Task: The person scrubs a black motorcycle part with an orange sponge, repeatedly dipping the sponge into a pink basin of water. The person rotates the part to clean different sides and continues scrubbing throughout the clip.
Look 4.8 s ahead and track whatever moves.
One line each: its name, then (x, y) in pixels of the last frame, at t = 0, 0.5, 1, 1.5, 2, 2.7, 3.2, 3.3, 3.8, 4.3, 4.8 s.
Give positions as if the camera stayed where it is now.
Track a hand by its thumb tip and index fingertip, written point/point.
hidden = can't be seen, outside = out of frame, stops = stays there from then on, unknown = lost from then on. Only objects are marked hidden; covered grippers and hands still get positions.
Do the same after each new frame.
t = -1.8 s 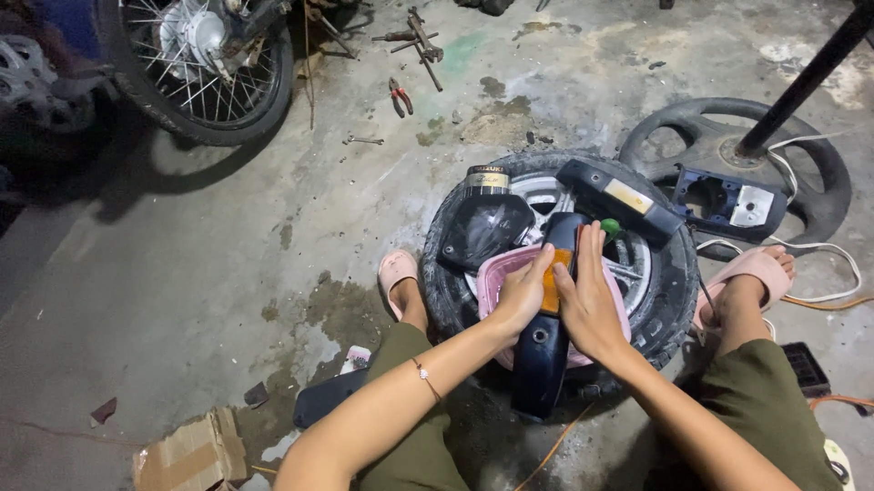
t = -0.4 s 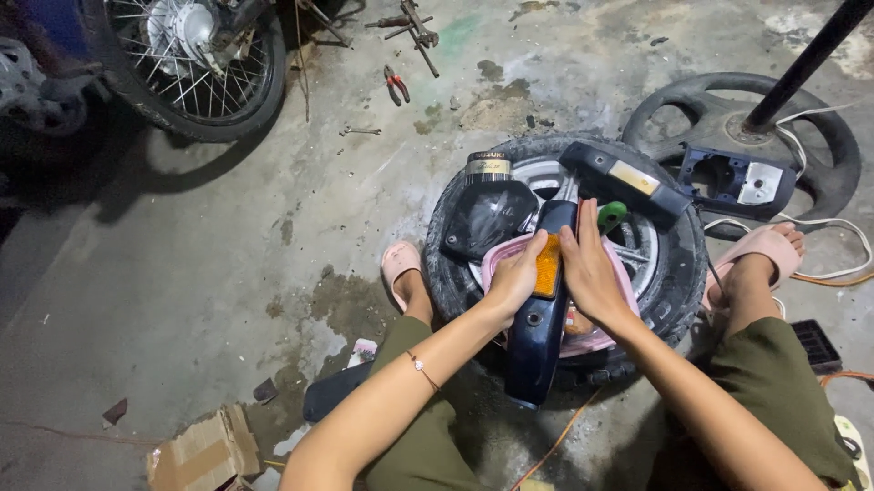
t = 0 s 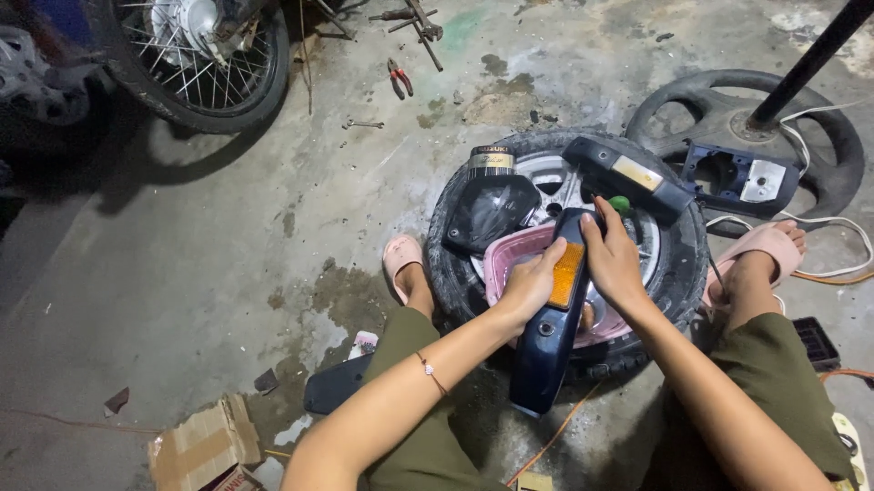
dark motorcycle cover with orange reflector: (553, 310) (552, 310) (548, 300) (555, 314) (530, 289) (551, 300) (542, 298) (542, 296) (523, 282) (510, 284) (504, 270)
reddish-orange scrubbing pad: hidden hidden hidden hidden hidden (594, 223) (597, 215) (591, 214) (543, 241) (571, 232) (572, 227)
left hand: (573, 238)/(567, 260) (569, 240)/(558, 260) (557, 227)/(551, 249) (577, 249)/(567, 268) (536, 217)/(533, 249) (578, 220)/(571, 249) (565, 222)/(561, 242) (564, 219)/(561, 242) (533, 201)/(532, 239) (509, 209)/(506, 239) (501, 195)/(494, 227)
right hand: (583, 214)/(596, 195) (593, 232)/(600, 204) (578, 245)/(579, 206) (618, 217)/(616, 188) (555, 274)/(552, 240) (577, 239)/(600, 203) (582, 230)/(608, 194) (578, 233)/(599, 197) (538, 263)/(545, 221) (597, 211)/(575, 215) (538, 278)/(544, 290)

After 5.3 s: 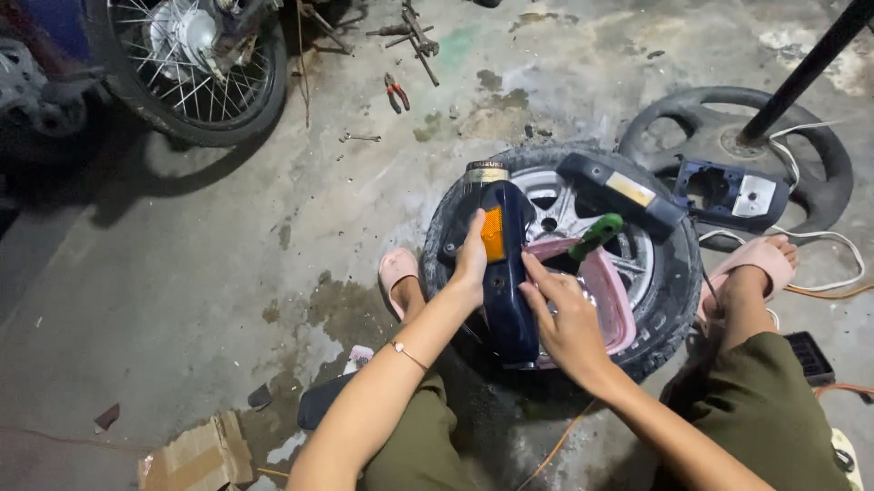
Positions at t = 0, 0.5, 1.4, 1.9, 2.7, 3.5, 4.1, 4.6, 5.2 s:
dark motorcycle cover with orange reflector: (507, 273) (542, 309) (538, 309) (526, 320) (536, 333) (547, 338) (553, 311) (548, 301) (554, 327)
reddish-orange scrubbing pad: (571, 239) (572, 233) (573, 235) hidden hidden hidden hidden (568, 280) hidden
left hand: (486, 201)/(490, 235) (555, 232)/(556, 258) (559, 235)/(557, 254) (570, 242)/(546, 266) (550, 294)/(557, 287) (577, 280)/(581, 268) (553, 228)/(564, 233) (552, 230)/(559, 235) (552, 248)/(569, 253)
right hand: (525, 288)/(525, 253) (561, 248)/(583, 210) (552, 248)/(581, 211) (574, 223)/(570, 208) (636, 215)/(590, 210) (582, 248)/(638, 208) (562, 219)/(619, 171) (537, 284)/(587, 227) (545, 222)/(605, 161)

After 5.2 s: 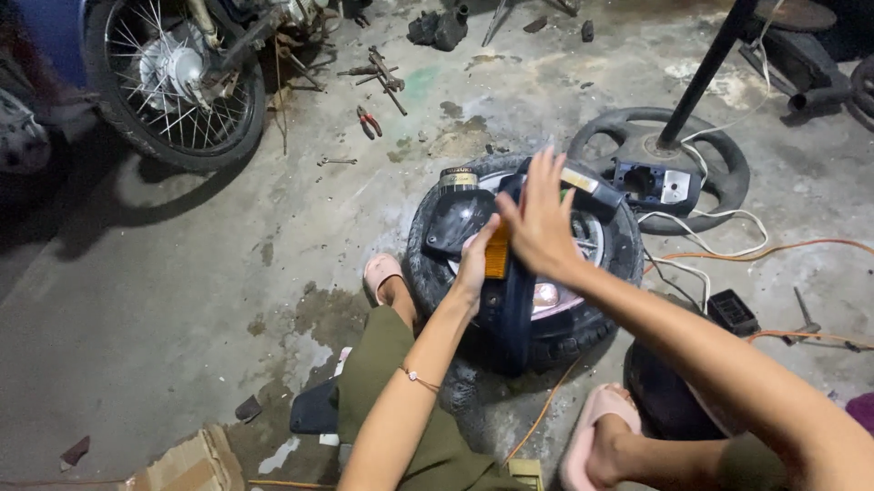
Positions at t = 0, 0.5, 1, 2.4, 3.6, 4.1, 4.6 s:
dark motorcycle cover with orange reflector: (511, 277) (496, 271) (474, 257) (500, 289) (472, 252) (497, 272) (474, 261)
left hand: (503, 214)/(517, 222) (479, 210)/(489, 224) (465, 190)/(474, 210) (507, 221)/(497, 231) (468, 191)/(463, 216) (491, 214)/(493, 233) (466, 210)/(474, 237)
right hand: (496, 190)/(535, 147) (477, 228)/(501, 182) (463, 165)/(490, 146) (517, 195)/(515, 214) (500, 251)/(492, 220) (499, 204)/(510, 193) (469, 264)/(484, 234)

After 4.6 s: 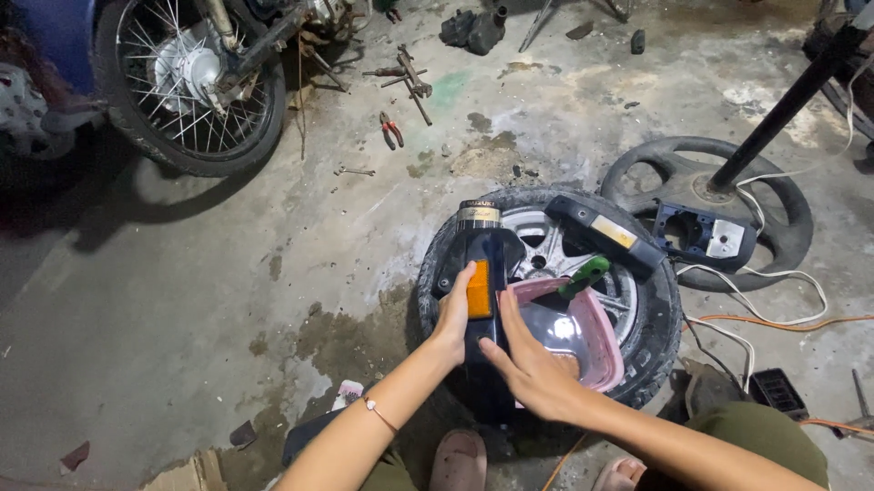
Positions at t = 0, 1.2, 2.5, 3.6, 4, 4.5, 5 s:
dark motorcycle cover with orange reflector: (486, 325) (511, 346) (496, 311) (478, 304) (466, 292) (490, 313) (481, 315)
left hand: (482, 260)/(489, 284) (501, 282)/(507, 295) (489, 252)/(502, 270) (470, 253)/(479, 257) (451, 229)/(445, 245) (488, 257)/(489, 262) (482, 258)/(478, 266)
right hand: (479, 338)/(501, 292) (522, 265)/(537, 235) (485, 303)/(513, 238) (474, 366)/(491, 299) (476, 350)/(485, 289) (484, 306)/(496, 245) (468, 349)/(492, 277)

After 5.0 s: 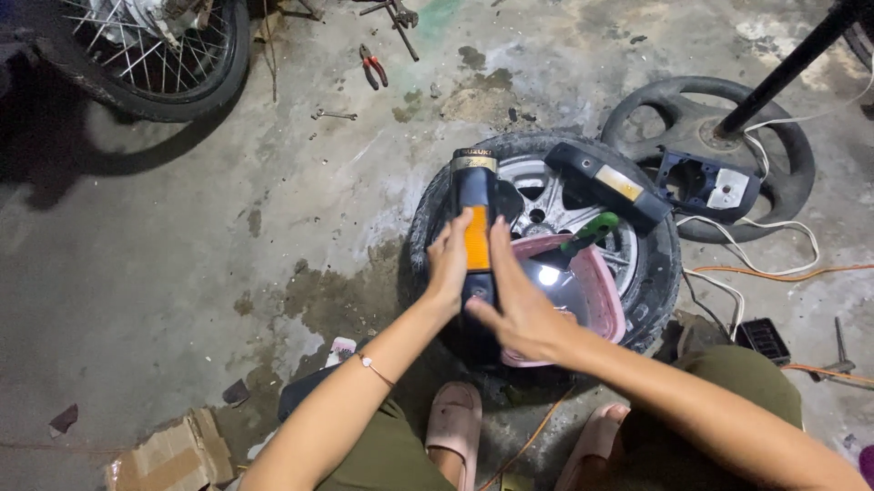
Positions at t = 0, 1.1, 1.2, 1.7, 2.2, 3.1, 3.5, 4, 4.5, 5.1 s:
dark motorcycle cover with orange reflector: (477, 270) (439, 256) (432, 250) (453, 230) (464, 227) (491, 271) (469, 251) (499, 269) (515, 260) (500, 243)
reddish-orange scrubbing pad: hidden hidden hidden hidden (469, 251) (492, 228) (471, 254) (521, 191) (542, 168) hidden
left hand: (478, 209)/(472, 218) (418, 193)/(419, 221) (405, 186)/(409, 210) (417, 179)/(458, 196) (449, 178)/(473, 198) (481, 211)/(497, 221) (449, 190)/(469, 207) (481, 210)/(490, 219) (507, 194)/(510, 196) (495, 169)/(490, 178)
right hand: (464, 307)/(489, 230) (497, 352)/(460, 297) (518, 315)/(487, 273) (536, 296)/(541, 294) (470, 301)/(465, 254) (488, 297)/(493, 220) (454, 329)/(468, 254) (493, 233)/(521, 174) (514, 173)/(545, 138) (491, 252)/(517, 208)

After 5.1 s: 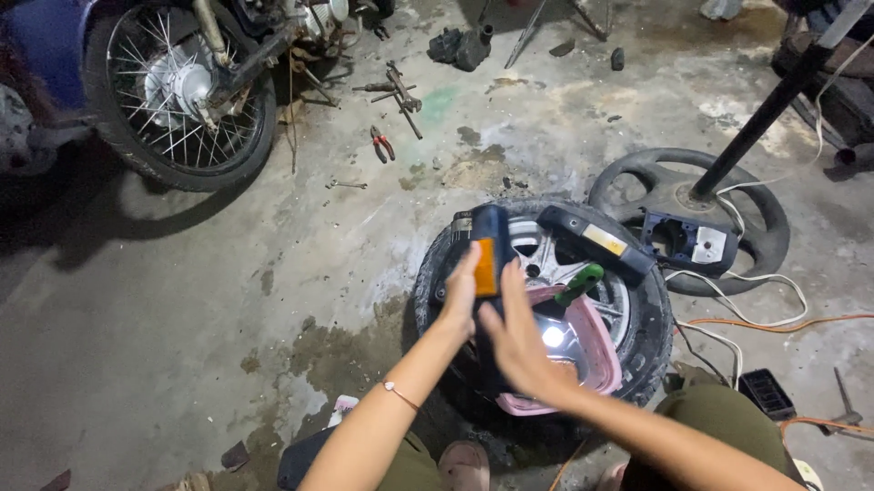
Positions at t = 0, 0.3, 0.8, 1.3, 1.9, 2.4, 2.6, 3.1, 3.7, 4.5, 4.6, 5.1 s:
dark motorcycle cover with orange reflector: (492, 300) (499, 312) (492, 320) (506, 331) (488, 323) (506, 332) (503, 333) (497, 332) (493, 325) (490, 313) (486, 313) (481, 317)
left hand: (484, 236)/(481, 243) (490, 254)/(507, 259) (486, 267)/(500, 275) (509, 267)/(513, 275) (486, 263)/(492, 281) (511, 267)/(519, 283) (512, 267)/(518, 285) (497, 269)/(502, 281) (491, 259)/(477, 271) (485, 247)/(468, 262) (484, 245)/(466, 262) (477, 254)/(460, 269)
right hand: (483, 308)/(505, 269) (499, 303)/(523, 262) (489, 326)/(514, 281) (520, 269)/(543, 237) (484, 326)/(505, 283) (520, 258)/(542, 230) (515, 267)/(537, 242) (501, 271)/(525, 240) (501, 275)/(512, 251) (508, 271)/(504, 289) (508, 286)/(502, 290) (540, 324)/(534, 308)

